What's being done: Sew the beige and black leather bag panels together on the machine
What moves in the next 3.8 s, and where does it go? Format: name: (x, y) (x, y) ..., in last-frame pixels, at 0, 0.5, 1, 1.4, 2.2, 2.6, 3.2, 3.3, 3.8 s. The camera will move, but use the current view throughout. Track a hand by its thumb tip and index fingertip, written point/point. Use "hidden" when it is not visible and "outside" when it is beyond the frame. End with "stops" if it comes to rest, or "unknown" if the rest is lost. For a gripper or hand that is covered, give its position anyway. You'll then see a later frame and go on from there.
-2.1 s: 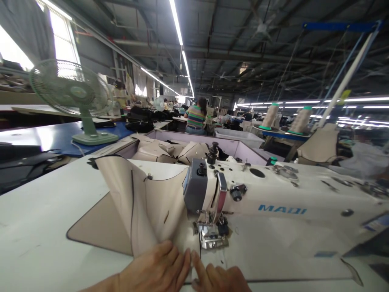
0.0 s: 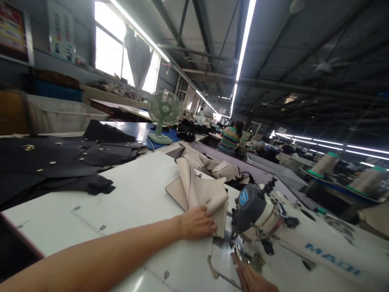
beige and black leather bag panel assembly: (199, 193) (165, 212) (170, 212) (162, 213) (155, 222) (147, 232) outside outside outside
left hand: (212, 229)/(209, 229) (199, 248)/(201, 252) (194, 248)/(206, 244) (200, 247)/(205, 247) unknown

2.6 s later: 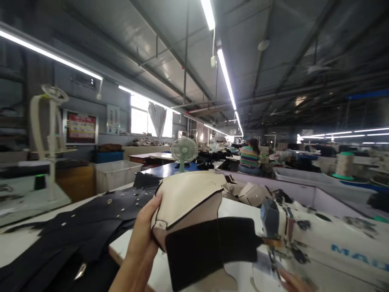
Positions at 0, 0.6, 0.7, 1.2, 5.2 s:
beige and black leather bag panel assembly: (198, 231) outside outside outside outside

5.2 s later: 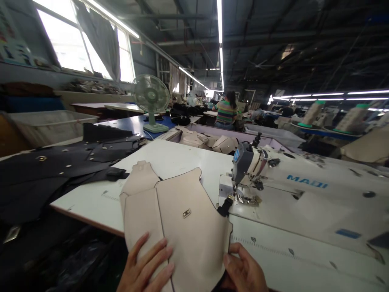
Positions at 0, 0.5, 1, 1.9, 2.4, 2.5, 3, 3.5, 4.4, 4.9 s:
beige and black leather bag panel assembly: (176, 227) (177, 224) (170, 219) (184, 214) (189, 217) (189, 218) (186, 217) (165, 212) (181, 230) (184, 228)
left hand: (162, 289)/(171, 269) (160, 277)/(171, 264) (150, 239)/(152, 223) unknown

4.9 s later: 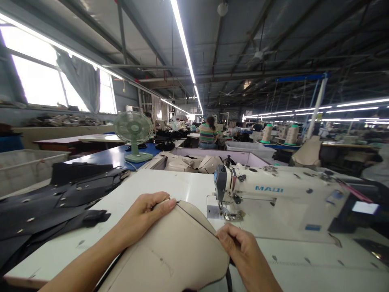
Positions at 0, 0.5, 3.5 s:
beige and black leather bag panel assembly: (170, 251) (168, 254) (169, 282)
left hand: (176, 201)/(164, 217) (184, 201)/(169, 212) (132, 273)/(150, 243)
right hand: (220, 228)/(218, 248) (213, 235)/(211, 245) (198, 273)/(199, 277)

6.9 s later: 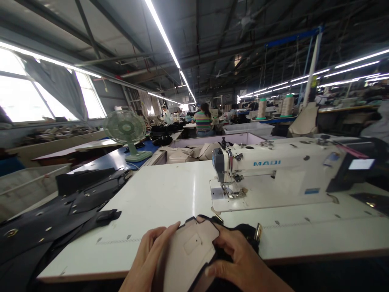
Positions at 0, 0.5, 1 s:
right hand: (205, 272)/(198, 223) (204, 240)/(200, 231) (199, 233)/(200, 229)

